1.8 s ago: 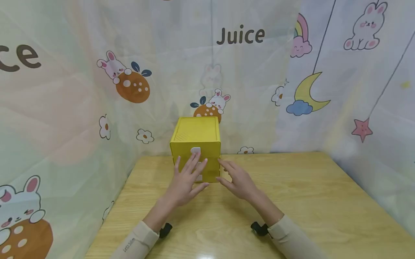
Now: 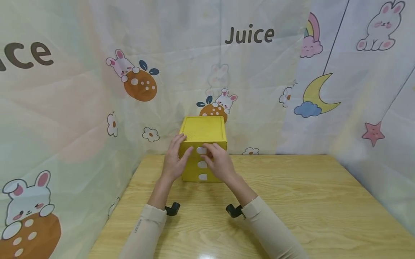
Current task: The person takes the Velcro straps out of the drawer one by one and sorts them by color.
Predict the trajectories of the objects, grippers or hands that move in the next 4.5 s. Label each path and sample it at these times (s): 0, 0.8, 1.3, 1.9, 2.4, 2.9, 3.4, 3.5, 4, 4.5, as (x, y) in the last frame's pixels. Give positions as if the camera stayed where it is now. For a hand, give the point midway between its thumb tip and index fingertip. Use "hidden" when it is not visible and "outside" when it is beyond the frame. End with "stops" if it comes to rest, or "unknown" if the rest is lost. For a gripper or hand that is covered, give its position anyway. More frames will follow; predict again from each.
yellow drawer with white handle: (202, 150) (204, 150) (204, 152) (204, 155) (204, 157) (204, 159) stops
left hand: (190, 142) (190, 142) (187, 141) (185, 140) stops
right hand: (202, 152) (205, 151) (206, 153) (207, 157) (207, 162) (208, 167) (208, 172) (208, 171) (210, 164) (206, 152)

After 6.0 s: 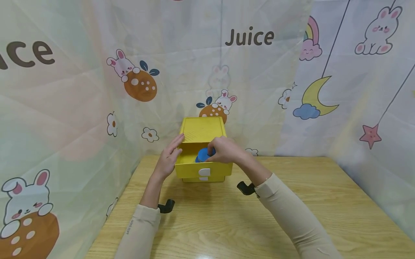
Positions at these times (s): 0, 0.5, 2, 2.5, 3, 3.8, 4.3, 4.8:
blue Velcro strap roll: (207, 155) (208, 154) (222, 146) (233, 148) (241, 153) (250, 166) (254, 173) (257, 175)
right hand: (209, 161) (209, 161) (225, 150) (235, 154) (242, 158) (249, 170) (254, 177) (257, 180)

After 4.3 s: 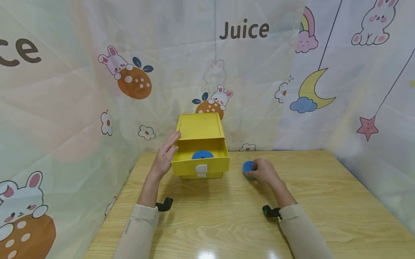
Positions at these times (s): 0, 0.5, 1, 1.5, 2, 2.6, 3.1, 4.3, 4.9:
right hand: (251, 172) (255, 175) (253, 168) (242, 150) (232, 153) (222, 157) (215, 154) (202, 155) (203, 161)

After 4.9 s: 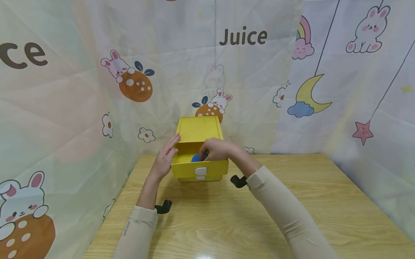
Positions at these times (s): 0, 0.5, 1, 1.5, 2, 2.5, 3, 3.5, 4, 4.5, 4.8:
blue Velcro strap roll: (201, 158) (200, 158) (199, 155) (202, 147) (208, 141) (226, 139) (237, 144) (239, 152) (236, 159) (234, 166) (234, 169)
right hand: (203, 163) (206, 161) (202, 158) (206, 150) (212, 144) (228, 143) (238, 148) (239, 156) (236, 164) (233, 171) (233, 173)

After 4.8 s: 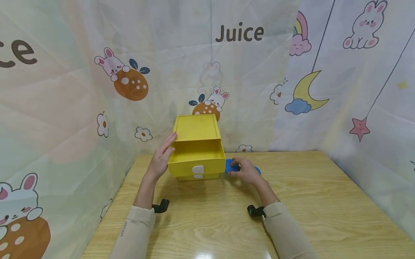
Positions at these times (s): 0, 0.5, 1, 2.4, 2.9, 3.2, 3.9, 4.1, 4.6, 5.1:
yellow drawer with white handle: (197, 160) (197, 160) (197, 160) (197, 160) (197, 160) (197, 160) (197, 158) (196, 157) (196, 153) (197, 149)
right hand: (231, 171) (232, 174) (232, 175) (223, 150) (210, 165) (203, 171) (200, 166) (200, 164) (199, 155) (200, 149)

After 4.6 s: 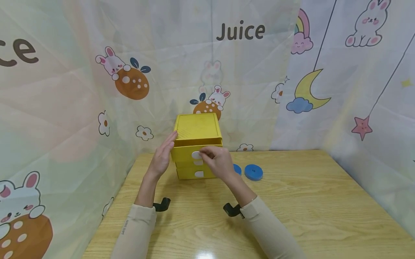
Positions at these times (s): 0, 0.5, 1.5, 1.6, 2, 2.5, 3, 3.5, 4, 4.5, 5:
right hand: (200, 154) (200, 148) (200, 146) (200, 147) (202, 154) (200, 162) (198, 164) (199, 163) (199, 164) (199, 166) (199, 168)

